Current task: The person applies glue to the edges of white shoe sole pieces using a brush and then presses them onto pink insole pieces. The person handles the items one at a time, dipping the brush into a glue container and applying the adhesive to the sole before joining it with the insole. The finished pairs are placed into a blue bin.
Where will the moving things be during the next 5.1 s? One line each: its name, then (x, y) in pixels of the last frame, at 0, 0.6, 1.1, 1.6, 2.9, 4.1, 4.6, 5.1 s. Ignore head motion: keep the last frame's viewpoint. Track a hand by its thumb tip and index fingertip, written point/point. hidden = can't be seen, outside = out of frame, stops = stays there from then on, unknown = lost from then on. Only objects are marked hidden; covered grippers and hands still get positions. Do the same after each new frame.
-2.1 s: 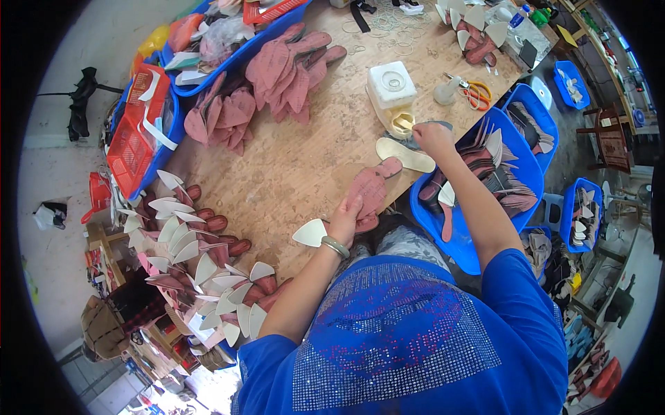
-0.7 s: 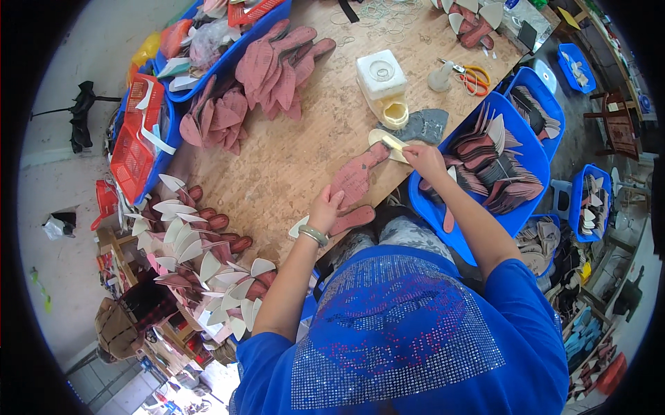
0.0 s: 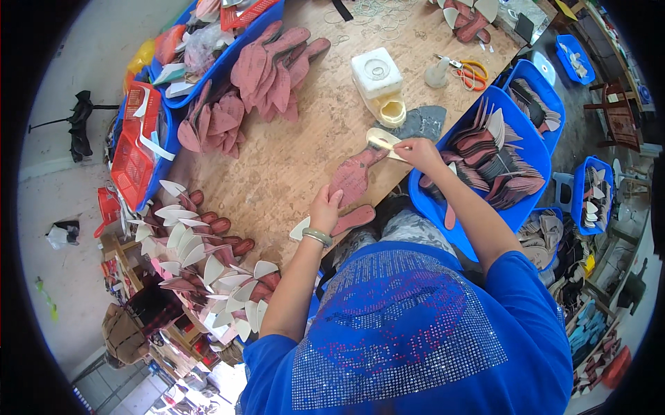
cream-handled glue brush: (384, 144) (401, 115) (405, 123) (385, 172) (369, 149) (334, 184) (298, 151) (372, 129)
pink insole with white toe piece: (354, 176) (358, 165) (361, 171) (358, 171) (357, 171) (312, 176) (267, 181) (230, 173)
left hand: (339, 189)/(340, 189) (346, 192)/(341, 195) (347, 194)/(350, 203) (340, 190)/(342, 196) (344, 191)/(346, 200) (307, 204)/(313, 210) (266, 209)/(271, 213) (228, 198)/(236, 201)
right hand: (399, 151)/(397, 147) (416, 123)/(417, 124) (420, 137)/(422, 139) (406, 180)/(404, 175) (386, 158)/(385, 155) (356, 189)/(352, 183) (323, 156)/(321, 150) (395, 144)/(394, 140)

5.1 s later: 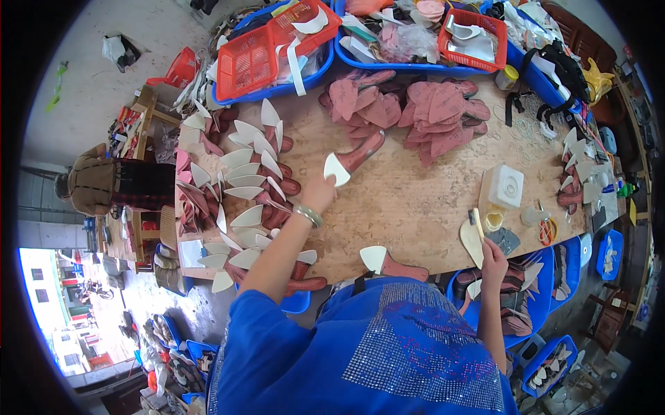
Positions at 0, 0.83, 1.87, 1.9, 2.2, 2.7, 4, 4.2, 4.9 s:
cream-handled glue brush: (478, 223) (478, 232) (495, 219) (496, 220) (486, 243) (463, 248) (472, 248) (457, 248) (496, 224)
pink insole with white toe piece: (352, 160) (340, 137) stops
pink insole with white toe piece: (393, 267) (393, 267) (440, 254) (440, 254) (434, 251) (430, 242) (435, 242) (436, 241) (439, 235)
left hand: (331, 177)/(332, 184) (370, 208)/(374, 184) (435, 262)/(437, 259) (436, 261)/(438, 259) (423, 257)/(425, 257) (414, 251)/(417, 252) (421, 247)/(422, 246) (422, 247)/(420, 245) (422, 248)/(416, 254)
right hand: (486, 246)/(485, 242) (485, 255)/(485, 249) (500, 231)/(499, 230) (501, 231)/(500, 230) (493, 258)/(493, 253) (470, 266)/(470, 261) (473, 262)/(474, 258) (459, 268)/(460, 262) (500, 237)/(499, 237)

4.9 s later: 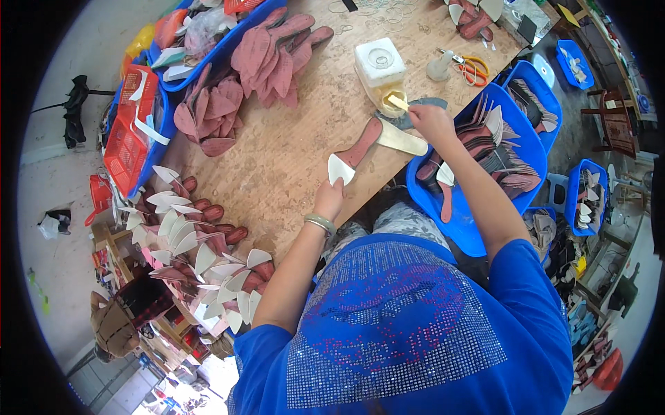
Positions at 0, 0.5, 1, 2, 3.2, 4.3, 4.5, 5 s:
cream-handled glue brush: (399, 103) (408, 113) (383, 161) (347, 165) (374, 180) (357, 135) (393, 125) (408, 145)
pink insole with white toe piece: (353, 155) (360, 158) (357, 158) (360, 155) (359, 161) (163, 134) (176, 118) (198, 101)
left hand: (342, 180)/(344, 188) (347, 184)/(354, 191) (338, 181)/(345, 189) (345, 183)/(353, 184) (342, 182)/(350, 185) (171, 145)/(165, 138) (171, 132)/(166, 122) (194, 125)/(189, 110)
right hand: (413, 111)/(414, 112) (420, 127)/(422, 128) (404, 170)/(403, 164) (366, 169)/(364, 166) (393, 187)/(391, 185) (381, 146)/(377, 141) (414, 143)/(410, 139) (425, 167)/(422, 162)

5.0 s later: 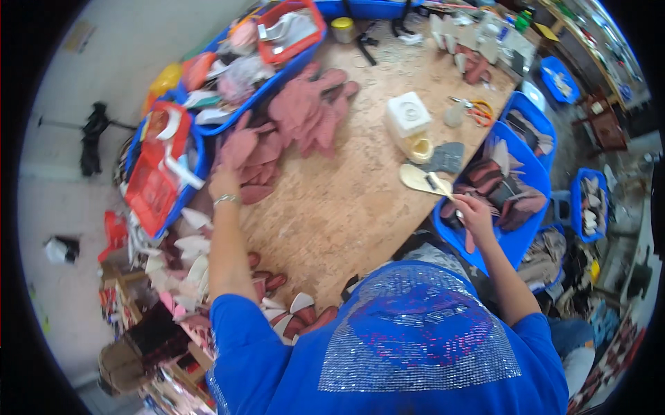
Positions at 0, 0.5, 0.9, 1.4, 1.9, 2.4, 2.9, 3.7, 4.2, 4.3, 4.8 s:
cream-handled glue brush: (441, 186) (444, 202) (410, 210) (395, 234) (447, 238) (497, 250) (480, 224) (472, 213) stops
pink insole with white toe piece: (238, 147) (232, 159) (232, 159) (232, 159) (232, 159) (232, 159) (232, 159) (235, 142) (236, 135) (239, 123) (241, 156)
left hand: (232, 171)/(226, 155) (267, 195)/(260, 186) (333, 254)/(326, 242) (353, 280)/(346, 271) (375, 290)/(369, 282) (402, 272)/(395, 265) (255, 199)/(242, 196) (245, 152)/(243, 146) (232, 134)/(233, 128) (216, 121)/(218, 115) (202, 125)/(201, 127)
right hand: (457, 203)/(453, 199) (460, 214)/(455, 211) (429, 224)/(423, 222) (412, 238)/(408, 252) (460, 251)/(444, 252) (502, 262)/(490, 260) (488, 239)/(474, 234) (478, 231)/(466, 225) (478, 235)/(467, 227) (477, 232)/(466, 225) (475, 228)/(462, 223)

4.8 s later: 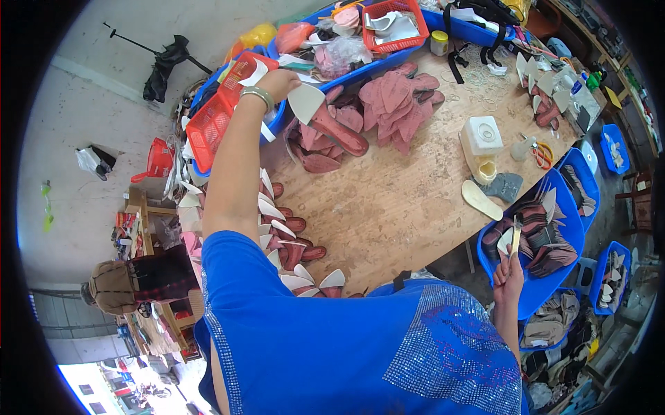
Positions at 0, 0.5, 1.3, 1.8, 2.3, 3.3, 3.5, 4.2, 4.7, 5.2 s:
cream-handled glue brush: (515, 239) (518, 244) (519, 259) (535, 254) (562, 285) (546, 298) (545, 302) (538, 311) (535, 318) (533, 318)
pink insole with white toe piece: (327, 121) (312, 111) (338, 114) (338, 114) hidden hidden hidden hidden hidden hidden
left hand: (299, 80)/(296, 83) (299, 133)/(300, 127) (351, 140)/(348, 127) (480, 252)/(486, 240) (528, 258)/(534, 248) (488, 252)/(487, 244) (487, 262)/(479, 254) (488, 260)/(485, 263) (492, 252)/(489, 257) (486, 246)/(484, 238)
right hand: (517, 253)/(507, 246) (517, 259)/(509, 251) (514, 267)/(510, 260) (528, 264)/(524, 262) (555, 289)/(553, 289) (538, 294)/(534, 291) (537, 297)/(533, 294) (530, 307)/(526, 304) (528, 314)/(525, 309) (526, 313)/(523, 309)

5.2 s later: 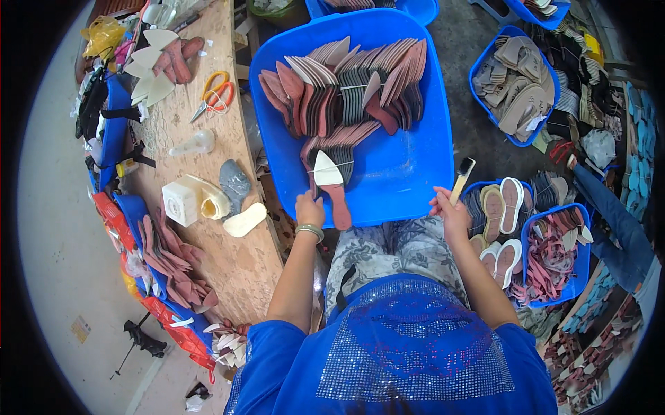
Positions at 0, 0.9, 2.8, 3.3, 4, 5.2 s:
cream-handled glue brush: (460, 183) (466, 177) (354, 169) (254, 303) (255, 307) (232, 268)
stack of pink insoles with white toes: (401, 85) (405, 77) (365, 180) (282, 286) (268, 290) (266, 272)
left hand: (321, 197)/(313, 190) (419, 99)/(386, 74) (357, 201)/(338, 176) (288, 299)/(275, 292) (276, 300)/(272, 301) (274, 292)/(276, 285)
right hand: (441, 194)/(435, 189) (444, 184)/(439, 179) (369, 198)/(369, 174) (274, 301)/(264, 294) (262, 306)/(259, 302) (249, 278)/(245, 268)

